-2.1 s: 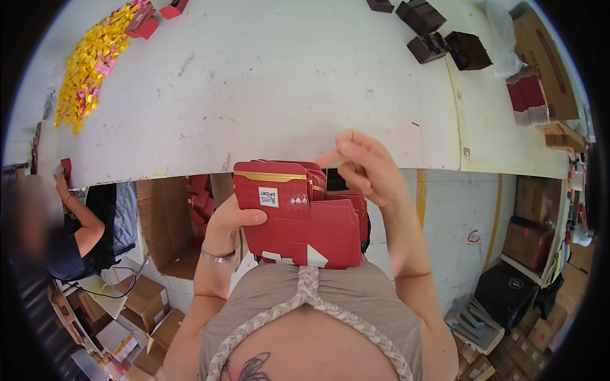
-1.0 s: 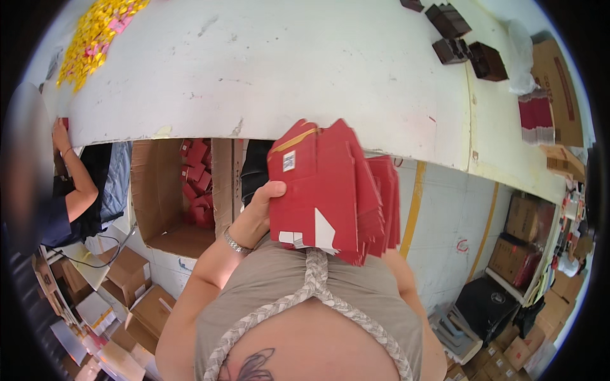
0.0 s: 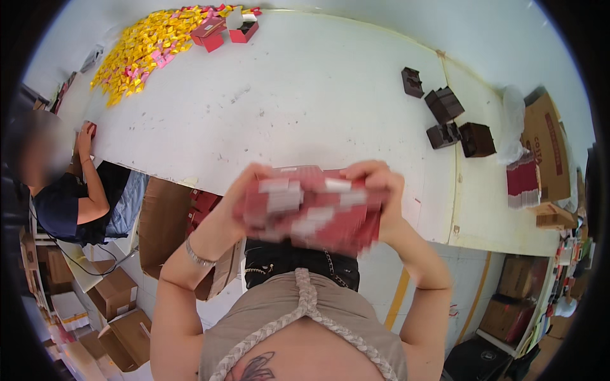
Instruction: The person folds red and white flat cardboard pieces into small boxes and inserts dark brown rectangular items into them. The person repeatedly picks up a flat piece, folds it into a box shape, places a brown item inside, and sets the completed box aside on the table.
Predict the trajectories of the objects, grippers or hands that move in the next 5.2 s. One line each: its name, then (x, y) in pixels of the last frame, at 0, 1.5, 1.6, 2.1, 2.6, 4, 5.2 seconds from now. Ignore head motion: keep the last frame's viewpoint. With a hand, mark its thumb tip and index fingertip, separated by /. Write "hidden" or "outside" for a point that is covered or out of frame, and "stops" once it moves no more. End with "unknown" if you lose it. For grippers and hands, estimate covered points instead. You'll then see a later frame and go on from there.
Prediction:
stack of flat red and white box blanks: (310, 208) (310, 117) stops
red and white cardboard box: hidden (312, 140) (320, 162) (310, 252) (310, 263) (328, 215) (367, 188)
left hand: (271, 170)/(302, 169) (295, 128)/(265, 96) (299, 154)/(273, 113) (282, 234)/(282, 210) (289, 254)/(296, 234) (326, 242)/(318, 206) (350, 202)/(357, 164)
right hand: (332, 218)/(366, 177) (338, 155)/(338, 138) (339, 182)/(339, 159) (324, 249)/(336, 219) (323, 265)/(324, 250) (321, 249)/(322, 234) (410, 81)/(415, 78)

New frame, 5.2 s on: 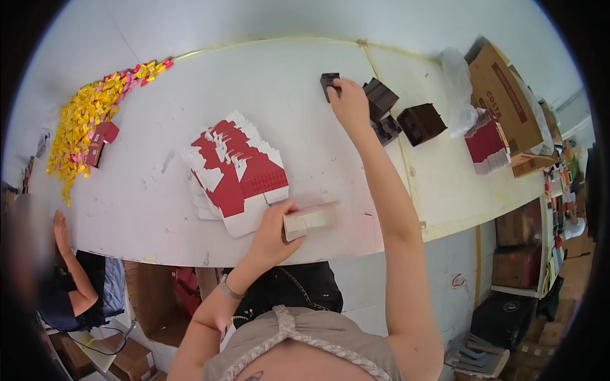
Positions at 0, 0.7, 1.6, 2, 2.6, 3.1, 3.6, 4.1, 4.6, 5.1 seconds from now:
red and white cardboard box: (309, 222) (295, 207) (305, 199) (309, 198) (315, 199) (152, 128) (96, 154) stops
dark brown plastic tray: (331, 86) (284, 211) (297, 209) (303, 206) (306, 208) (148, 142) hidden hidden hidden hidden
stack of dark brown plastic trays: (386, 130) (386, 130) (386, 130) (386, 130) (386, 130) (380, 135) (337, 173) (319, 152) (301, 153) (300, 150)
dark brown plastic tray: hidden hidden hidden hidden hidden hidden hidden hidden (336, 134) (312, 77)
left hand: (300, 238)/(292, 201) (297, 233)/(275, 186) (300, 227)/(289, 191) (307, 225)/(293, 191) (311, 223)/(295, 190) (176, 170)/(130, 158) (326, 183)/(314, 139) (338, 175)/(325, 148) (325, 161)/(311, 144) (323, 159)/(309, 143)
right hand: (330, 89)/(336, 83) (310, 226)/(292, 213) (321, 206)/(310, 195) (324, 192)/(323, 191) (329, 202)/(322, 186) (370, 148)/(378, 136) (363, 160)/(344, 154) (328, 167)/(329, 167) (338, 143)/(339, 139) (330, 143)/(328, 140)

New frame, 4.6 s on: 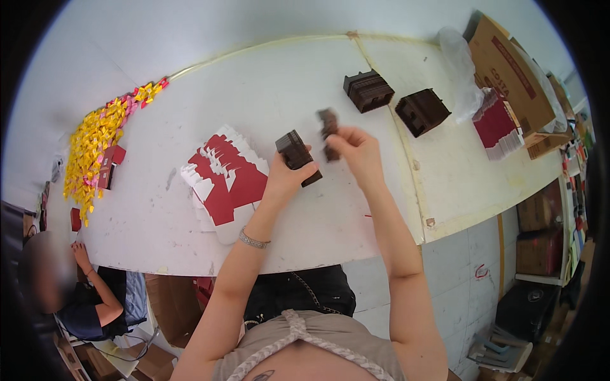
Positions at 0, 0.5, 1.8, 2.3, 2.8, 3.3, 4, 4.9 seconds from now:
red and white cardboard box: hidden hidden hidden hidden hidden hidden (238, 201) (269, 304)
stack of dark brown plastic trays: (297, 156) (295, 153) (279, 145) (279, 146) (285, 150) (288, 145) hidden hidden
dark brown plastic tray: (329, 133) (295, 77) stops
dark brown plastic tray: hidden (316, 145) (331, 86) stops
dark brown plastic tray: hidden hidden hidden (305, 124) (309, 89) stops
dark brown plastic tray: hidden hidden hidden hidden (289, 130) (341, 122) stops
dark brown plastic tray: hidden hidden hidden hidden hidden (286, 134) (368, 137) (368, 137)
left hand: (318, 164)/(304, 148) (315, 162)/(302, 146) (302, 148)/(283, 130) (302, 151)/(283, 133) (304, 155)/(285, 133) (308, 155)/(287, 135) (215, 209)/(203, 196) (239, 302)/(246, 273)
right hand: (329, 144)/(330, 139) (320, 144)/(320, 141) (317, 116)/(320, 107) (303, 133)/(307, 129) (296, 142)/(300, 140) (293, 150)/(298, 146) (268, 184)/(280, 181) (283, 306)/(282, 282)

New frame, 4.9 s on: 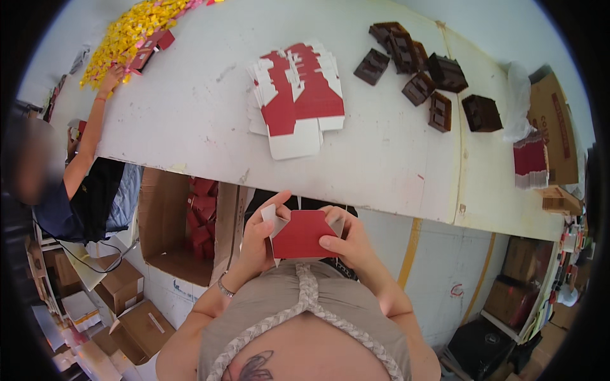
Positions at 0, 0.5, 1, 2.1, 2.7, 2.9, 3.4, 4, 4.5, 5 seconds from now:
red and white cardboard box: (303, 233) (311, 254) (310, 255) (358, 223) (357, 167) (352, 155) (354, 152) (354, 152) (354, 155) (229, 56)
dark brown plastic tray: (439, 111) (439, 111) (439, 111) (439, 111) (439, 111) (439, 110) (409, 163) (353, 153) (354, 157) (228, 56)
left hand: (274, 222)/(285, 193) (291, 239)/(298, 214) (300, 247)/(302, 250) (356, 256)/(351, 196) (344, 190)/(347, 144) (341, 177)/(340, 137) (340, 172)/(337, 131) (345, 178)/(332, 137) (344, 178)/(336, 138) (255, 94)/(208, 71)
right hand: (318, 239)/(323, 213) (327, 252)/(326, 232) (320, 248)/(312, 236) (334, 224)/(340, 208) (395, 156)/(399, 145) (447, 117)/(460, 113) (413, 184)/(409, 162) (376, 173)/(368, 151) (387, 175)/(384, 170) (367, 127)/(370, 109)

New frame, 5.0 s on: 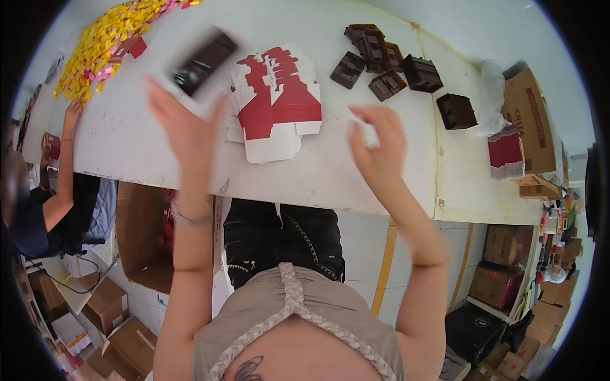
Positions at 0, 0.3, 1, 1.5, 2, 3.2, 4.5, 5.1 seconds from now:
red and white cardboard box: (203, 63) (114, 81) stops
red and white cardboard box: hidden (286, 111) (305, 227) (300, 257) (308, 231) (356, 201) (335, 155) (344, 156)
dark brown plastic tray: (387, 85) (387, 85) (387, 85) (387, 85) (387, 85) (387, 85) (366, 154) (340, 159)
dark brown plastic tray: (203, 63) (117, 72) hidden hidden hidden hidden hidden hidden
left hand: (231, 102)/(183, 80) (253, 118)/(225, 86) (271, 212)/(281, 180) (279, 242)/(284, 236) (294, 226)/(301, 209) (343, 222)/(341, 173) (324, 180)/(315, 138) (327, 182)/(318, 142)
right hand: (345, 131)/(348, 113) (315, 111)/(327, 104) (315, 232)/(321, 206) (308, 244)/(303, 233) (316, 223)/(317, 193) (329, 204)/(332, 192) (386, 174)/(375, 165) (357, 172)/(346, 156)

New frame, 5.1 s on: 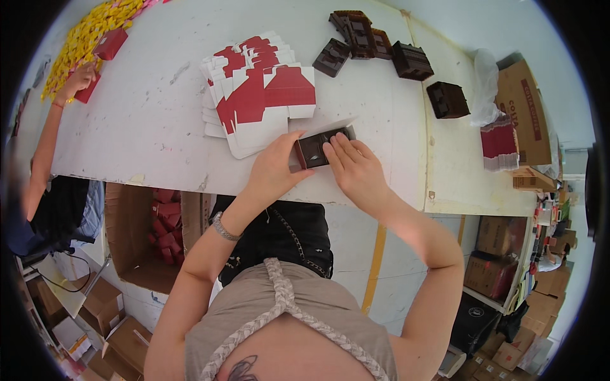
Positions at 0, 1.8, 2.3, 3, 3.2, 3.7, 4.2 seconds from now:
red and white cardboard box: (324, 147) (85, 89) stops
red and white cardboard box: hidden (282, 248) (281, 232) (307, 237) (306, 235) (281, 174) (301, 153)
dark brown plastic tray: (332, 57) (332, 57) (332, 57) (332, 57) (332, 57) (332, 57) (365, 73)
left hand: (311, 173)/(301, 132) (261, 225)/(265, 213) (259, 220)/(272, 206) (312, 280)/(308, 243) (314, 271)/(305, 222) (285, 200)/(269, 152) (293, 184)/(280, 137)
right hand: (342, 162)/(330, 146) (296, 228)/(294, 234) (298, 217)/(292, 212) (278, 263)/(268, 222) (283, 242)/(284, 213) (313, 160)/(317, 151) (367, 92)/(368, 71)

